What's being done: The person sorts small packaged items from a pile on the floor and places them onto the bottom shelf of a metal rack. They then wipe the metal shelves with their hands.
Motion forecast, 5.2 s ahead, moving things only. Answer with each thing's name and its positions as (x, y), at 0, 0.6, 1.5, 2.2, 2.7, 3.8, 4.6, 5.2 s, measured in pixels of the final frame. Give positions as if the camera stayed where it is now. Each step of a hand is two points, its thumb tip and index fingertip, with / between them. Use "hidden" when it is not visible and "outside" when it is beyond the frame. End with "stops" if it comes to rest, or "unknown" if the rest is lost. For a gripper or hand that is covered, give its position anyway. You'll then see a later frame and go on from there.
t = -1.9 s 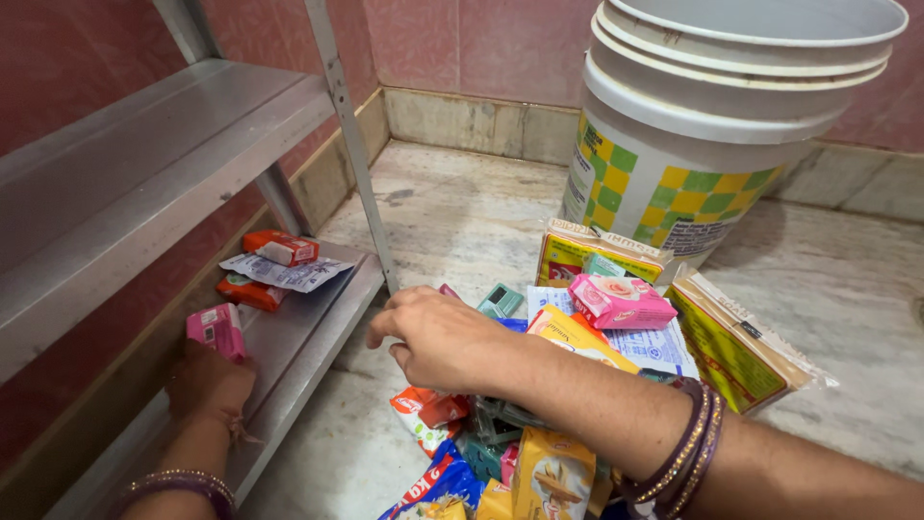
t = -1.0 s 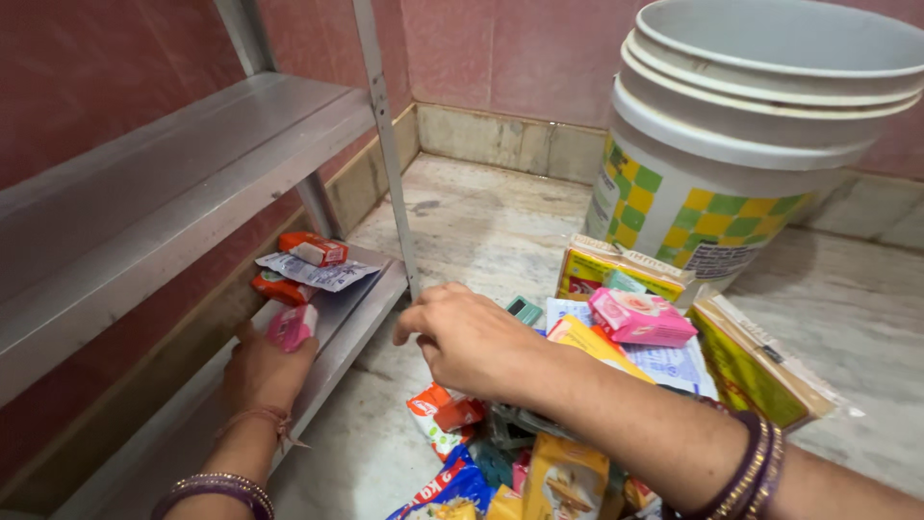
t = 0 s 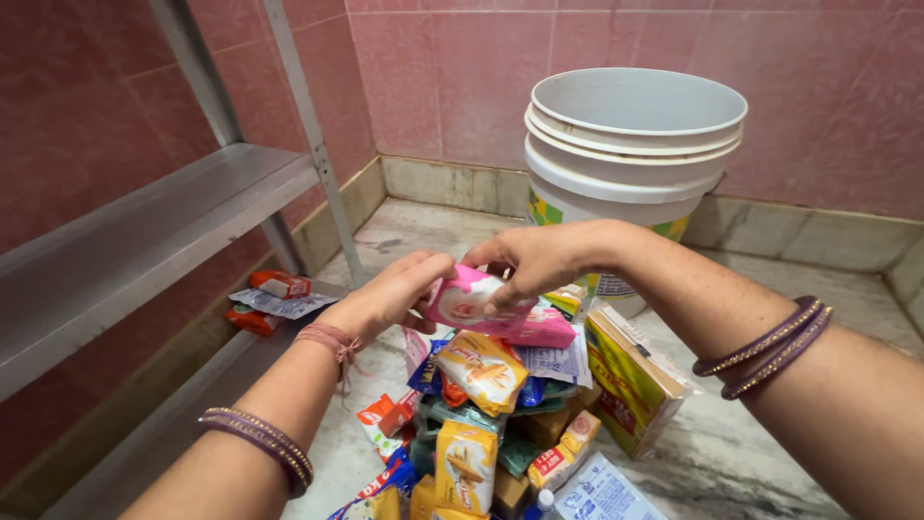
pink wrapped soap bar: (474, 300) (593, 378) (601, 471) (586, 469) stops
blue and white Surf Excel sachet: (283, 302) (283, 302) (283, 302) (283, 302) (283, 302) (283, 302) (288, 308) (302, 322)
left hand: (451, 265)/(455, 278) (583, 367)/(557, 359) (570, 370)/(575, 345) (538, 364)/(539, 331) (462, 318)/(453, 305) (316, 381)/(305, 334) (328, 367)/(307, 326) (312, 367)/(293, 336)
right hand: (493, 313)/(472, 295) (601, 388)/(578, 370) (624, 477)/(610, 455) (608, 430)/(598, 437) (467, 319)/(470, 324) (404, 337)/(372, 333) (414, 361)/(380, 351) (411, 348)/(385, 347)

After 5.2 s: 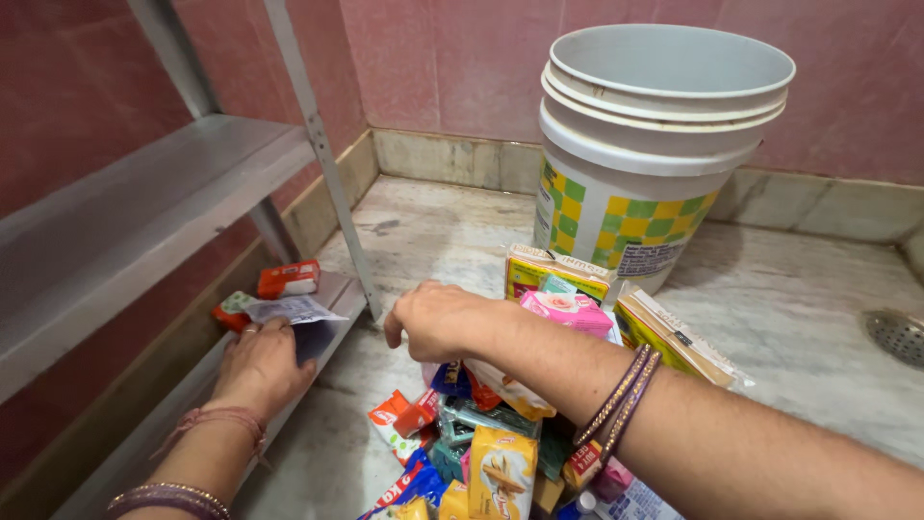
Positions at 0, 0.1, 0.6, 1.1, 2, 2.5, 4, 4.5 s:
blue and white Surf Excel sachet: (296, 316) (304, 323) (312, 318) (418, 260) (577, 248) (579, 272) (582, 298) (581, 294)
left hand: (310, 366)/(285, 332) (305, 359)/(277, 319) (283, 335)/(279, 332) (382, 210)/(400, 206) (499, 231)/(492, 220) (530, 257)/(512, 235) (471, 302)/(457, 284) (427, 314)/(414, 293)
right hand: (425, 345)/(394, 344) (429, 342)/(396, 343) (435, 332)/(376, 317) (445, 228)/(444, 154) (568, 217)/(539, 197) (562, 240)/(558, 233) (527, 269)/(543, 265) (487, 283)/(477, 273)

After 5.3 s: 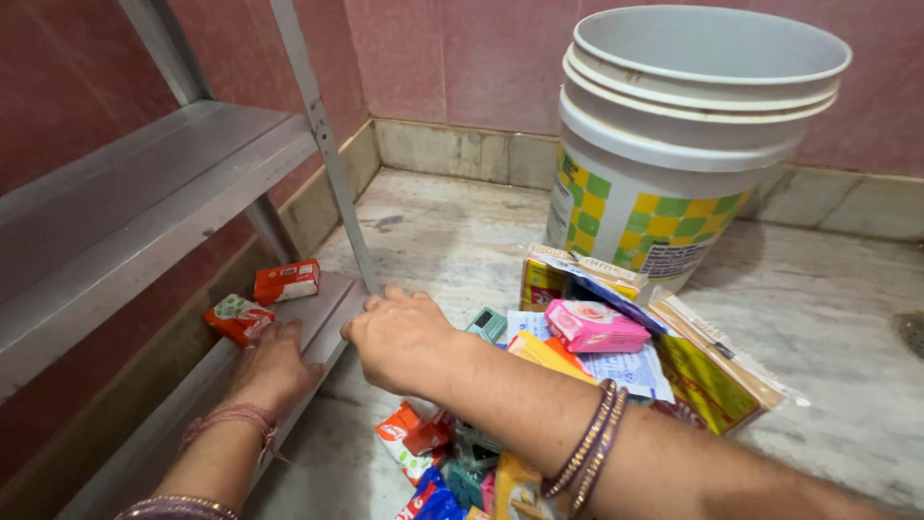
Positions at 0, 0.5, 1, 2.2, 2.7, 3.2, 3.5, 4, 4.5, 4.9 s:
orange wrapped soap bar: (240, 319) (243, 317) (246, 320) (307, 351) (402, 301) (502, 272) (531, 299) (544, 353) (562, 358) (575, 337)
left hand: (320, 371)/(294, 317) (320, 341)/(284, 307) (325, 347)/(280, 322) (312, 356)/(309, 343) (387, 268)/(379, 253) (453, 228)/(465, 237) (484, 256)/(489, 270) (506, 329)/(487, 309) (485, 327)/(460, 292) (421, 334)/(398, 296)
right hand: (378, 351)/(353, 340) (368, 371)/(347, 354) (400, 373)/(369, 360) (428, 362)/(379, 346) (436, 329)/(376, 247) (504, 332)/(463, 227) (537, 351)/(503, 267) (556, 393)/(524, 313) (556, 390)/(490, 283) (478, 367)/(423, 277)

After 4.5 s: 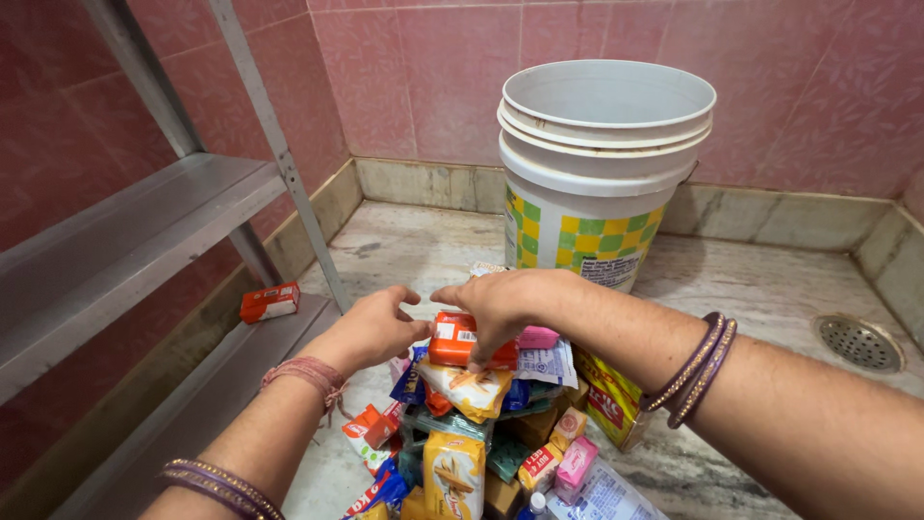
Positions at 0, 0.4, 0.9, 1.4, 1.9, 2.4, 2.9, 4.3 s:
orange wrapped soap bar: (270, 302) (270, 302) (270, 302) (268, 298) (273, 300) (269, 302) (276, 302) (480, 255)
left hand: (429, 329)/(413, 301) (378, 338)/(362, 308) (333, 361)/(317, 317) (311, 349)/(288, 296) (294, 327)/(297, 292) (285, 333)/(295, 315) (283, 311)/(288, 285) (478, 302)/(467, 237)
right hand: (482, 375)/(433, 291) (416, 358)/(374, 287) (362, 362)/(332, 311) (364, 360)/(339, 342) (382, 359)/(352, 350) (394, 372)/(355, 350) (406, 363)/(364, 353) (484, 246)/(459, 220)

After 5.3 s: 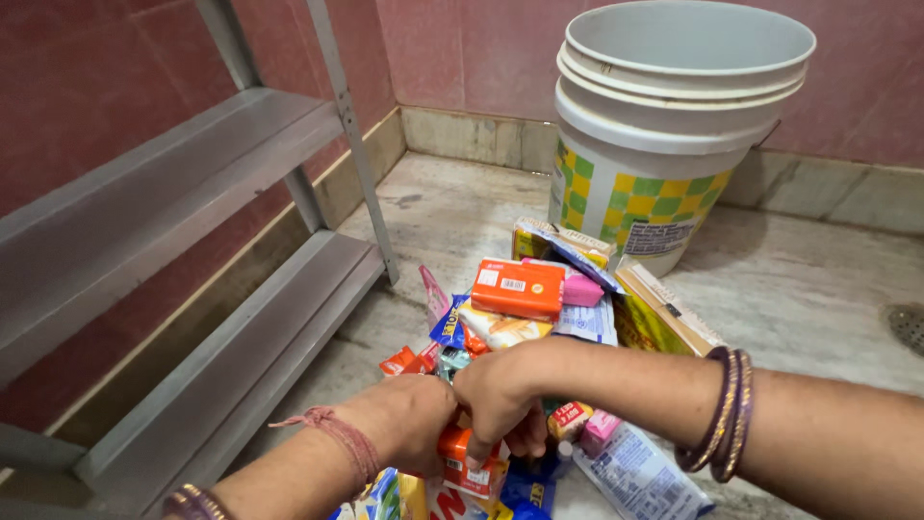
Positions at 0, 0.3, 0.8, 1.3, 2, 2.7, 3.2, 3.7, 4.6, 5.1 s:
orange wrapped soap bar: (472, 462) (465, 480) (460, 499) (458, 471) hidden hidden hidden hidden hidden hidden
left hand: (432, 489)/(465, 440) (447, 494)/(450, 455) (452, 466)/(440, 445) (410, 404)/(406, 383) (201, 138)/(184, 129) unknown
right hand: (481, 471)/(508, 451) (484, 485)/(512, 476) (506, 507)/(497, 482) (448, 442)/(464, 416) (228, 122)/(242, 125) outside outside outside outside outside

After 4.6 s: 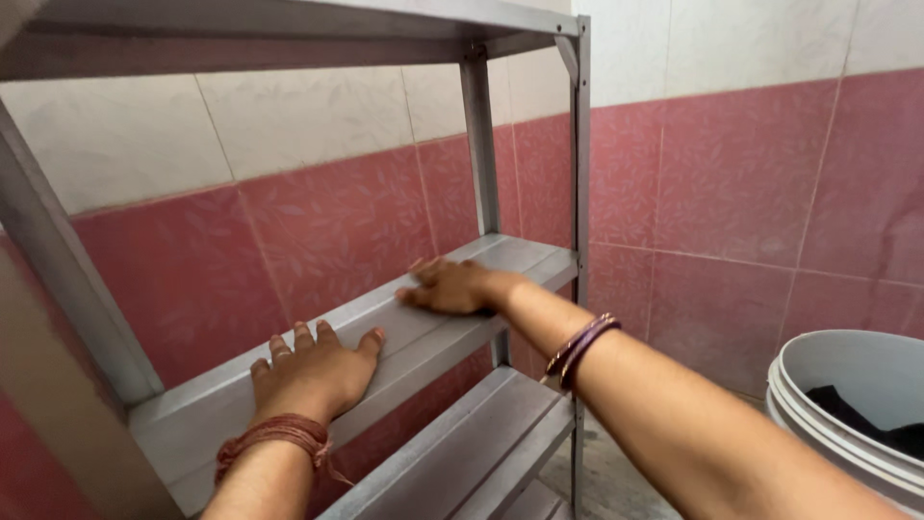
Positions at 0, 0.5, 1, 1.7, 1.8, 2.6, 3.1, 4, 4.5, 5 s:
left hand: (377, 330)/(322, 321) (437, 296)/(396, 284) (327, 341)/(239, 345) (271, 347)/(253, 358) (270, 339)/(230, 312) (230, 293)/(153, 301) (305, 370)/(236, 366) (303, 355)/(257, 361) (462, 291)/(435, 274) unknown
right hand: (399, 295)/(414, 268) (433, 269)/(462, 244) (431, 269)/(458, 246) (391, 285)/(422, 256) (355, 306)/(387, 270) (199, 458)/(207, 402) (401, 326)/(406, 288) (456, 274)/(477, 247) (464, 277)/(468, 254) (471, 251)/(501, 230)

